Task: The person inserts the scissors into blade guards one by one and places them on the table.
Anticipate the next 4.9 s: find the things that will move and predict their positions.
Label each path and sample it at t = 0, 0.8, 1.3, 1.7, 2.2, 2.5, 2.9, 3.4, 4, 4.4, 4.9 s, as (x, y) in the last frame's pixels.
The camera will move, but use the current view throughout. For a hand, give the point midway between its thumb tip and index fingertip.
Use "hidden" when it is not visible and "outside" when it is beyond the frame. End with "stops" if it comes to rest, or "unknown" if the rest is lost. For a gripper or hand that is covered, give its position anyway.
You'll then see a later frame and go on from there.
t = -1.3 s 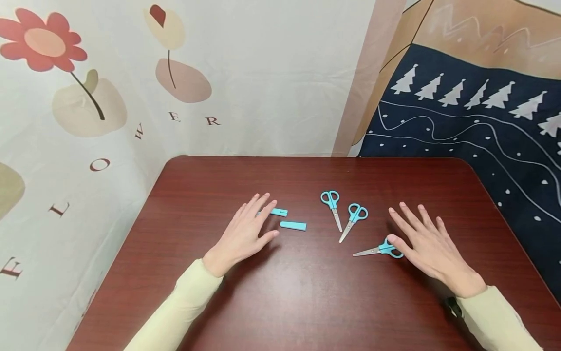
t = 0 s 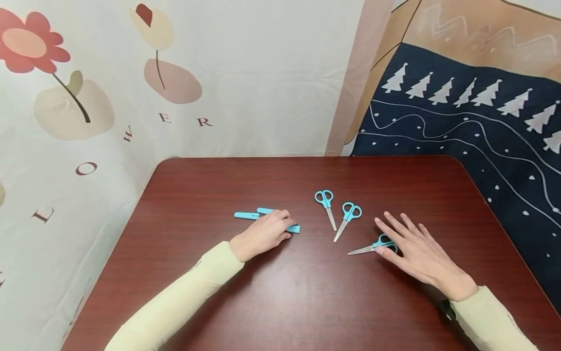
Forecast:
light blue blade guard: (293, 228) (287, 233) (281, 233) (274, 231) (272, 232) (271, 232) (274, 231) (277, 230) (281, 231) stops
small blue-handled scissors: (375, 247) (375, 247) (376, 248) (373, 244) (358, 236) (351, 234) (343, 229) (334, 228) (325, 229) stops
left hand: (284, 232) (278, 237) (274, 237) (269, 234) (266, 236) (265, 236) (269, 234) (272, 232) (275, 234) stops
right hand: (370, 237) (366, 249) (370, 253) (369, 249) (354, 242) (346, 240) (337, 234) (328, 233) (320, 233) stops

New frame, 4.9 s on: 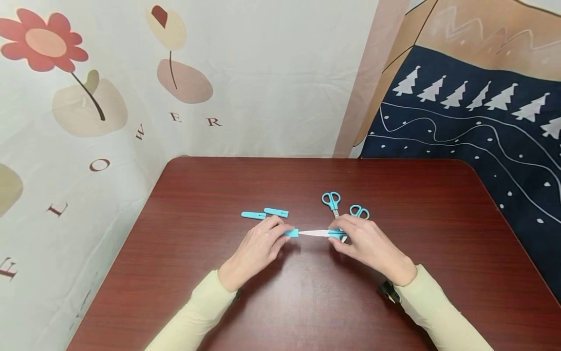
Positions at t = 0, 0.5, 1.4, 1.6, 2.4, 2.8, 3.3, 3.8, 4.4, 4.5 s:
light blue blade guard: (291, 233) (294, 234) (298, 235) (299, 235) (301, 236) stops
left hand: (284, 235) (286, 235) (291, 236) (292, 236) (293, 238) stops
right hand: (324, 236) (321, 237) (316, 238) (315, 239) (312, 240) stops

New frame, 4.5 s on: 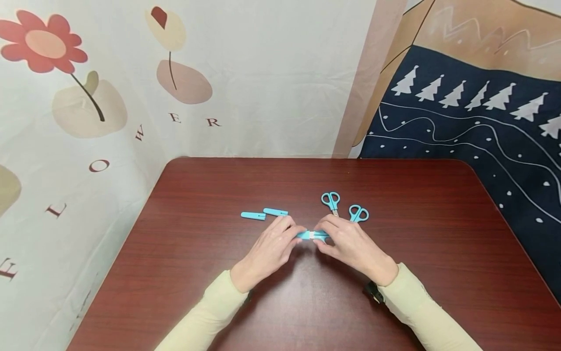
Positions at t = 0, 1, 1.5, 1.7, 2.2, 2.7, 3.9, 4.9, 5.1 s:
light blue blade guard: (302, 235) (305, 235) (304, 237) (303, 237) (303, 236) (296, 230) (271, 194) stops
small blue-handled scissors: (317, 235) (317, 235) (316, 237) (316, 237) (316, 236) (308, 230) (282, 195) stops
left hand: (295, 237) (299, 237) (299, 239) (299, 239) (298, 238) (288, 232) (264, 196) stops
right hand: (308, 238) (307, 238) (307, 239) (307, 239) (306, 239) (316, 227) (344, 227) stops

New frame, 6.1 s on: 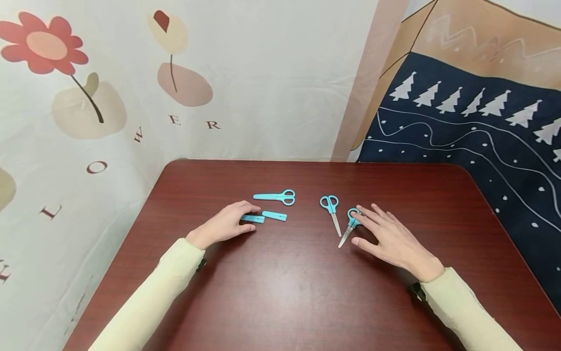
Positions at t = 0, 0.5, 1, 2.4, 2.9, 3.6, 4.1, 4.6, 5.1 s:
light blue blade guard: (252, 218) (254, 222) (254, 224) (256, 225) (262, 225) (271, 227) (275, 229) (279, 231) (282, 233)
small blue-handled scissors: (351, 225) (351, 225) (351, 225) (356, 231) (355, 230) (347, 231) (338, 234) (330, 236) (325, 236)
left hand: (250, 219) (251, 225) (251, 226) (251, 229) (257, 228) (266, 229) (269, 233) (273, 235) (277, 236)

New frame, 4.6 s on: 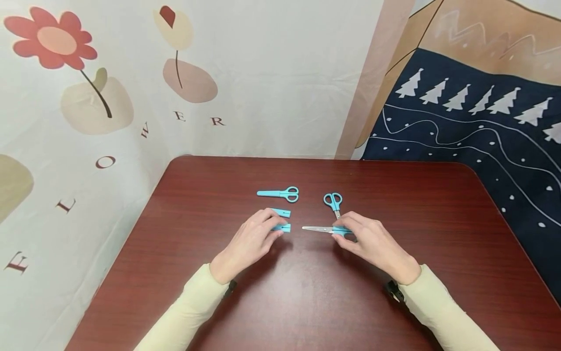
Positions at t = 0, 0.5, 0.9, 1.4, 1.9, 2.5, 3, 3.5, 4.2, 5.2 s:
light blue blade guard: (282, 227) (286, 229) (289, 231) (292, 232) (294, 233) (296, 234) (299, 235) (301, 236) (303, 236) (305, 235)
small blue-handled scissors: (333, 230) (329, 232) (328, 234) (326, 235) (323, 235) stops
left hand: (277, 231) (281, 232) (284, 234) (287, 235) (288, 235) (291, 237) (293, 237) (295, 238) (297, 238) (300, 237)
right hand: (327, 234) (323, 237) (322, 239) (319, 239) (317, 239) stops

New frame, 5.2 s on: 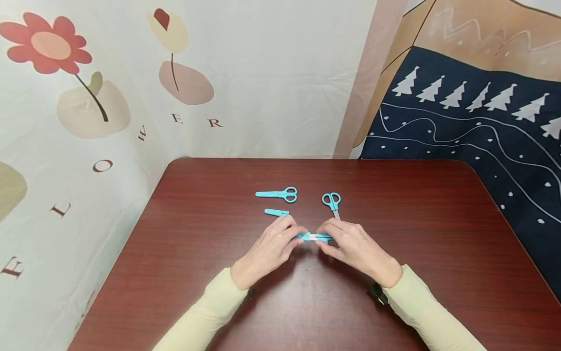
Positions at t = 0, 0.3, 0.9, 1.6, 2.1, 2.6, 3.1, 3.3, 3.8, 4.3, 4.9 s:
small blue-handled scissors: (318, 237) (318, 236) (319, 236) (319, 236) (318, 236) (317, 238) (318, 238) (317, 237) (316, 237) (315, 237) (307, 231)
left hand: (298, 238) (298, 237) (301, 237) (302, 237) (303, 237) (296, 240) (298, 240) (297, 239) (297, 240) (295, 239) (286, 232)

